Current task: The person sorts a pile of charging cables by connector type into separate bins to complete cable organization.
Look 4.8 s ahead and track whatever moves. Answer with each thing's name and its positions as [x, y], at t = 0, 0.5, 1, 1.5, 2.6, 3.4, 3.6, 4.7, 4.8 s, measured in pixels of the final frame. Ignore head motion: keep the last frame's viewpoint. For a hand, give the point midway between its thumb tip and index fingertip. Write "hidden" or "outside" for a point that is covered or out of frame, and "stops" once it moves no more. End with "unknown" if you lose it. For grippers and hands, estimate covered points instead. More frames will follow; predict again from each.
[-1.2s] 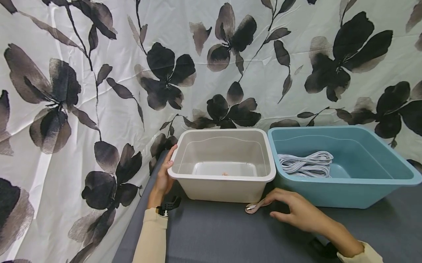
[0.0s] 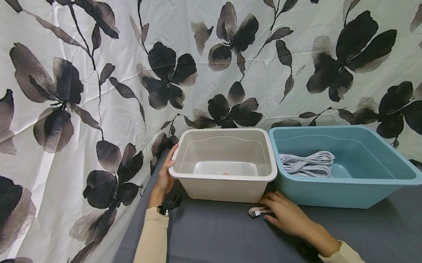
coiled pink charging cable: [260, 211] [260, 214] [264, 207] [266, 207] [267, 191] [262, 144] [258, 137] [233, 129] [232, 130]
right hand: [266, 210] [267, 215] [268, 210] [269, 210] [270, 194] [266, 149] [261, 140] [238, 132] [236, 132]

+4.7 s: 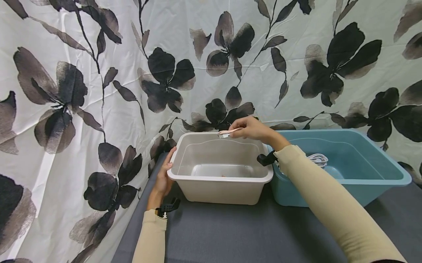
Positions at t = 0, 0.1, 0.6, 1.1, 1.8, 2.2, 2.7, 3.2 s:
coiled pink charging cable: [230, 132] [229, 133] [225, 135] [224, 139] [230, 173] stops
right hand: [234, 135] [232, 135] [229, 138] [227, 142] [228, 140] [230, 139] [244, 147] [280, 153]

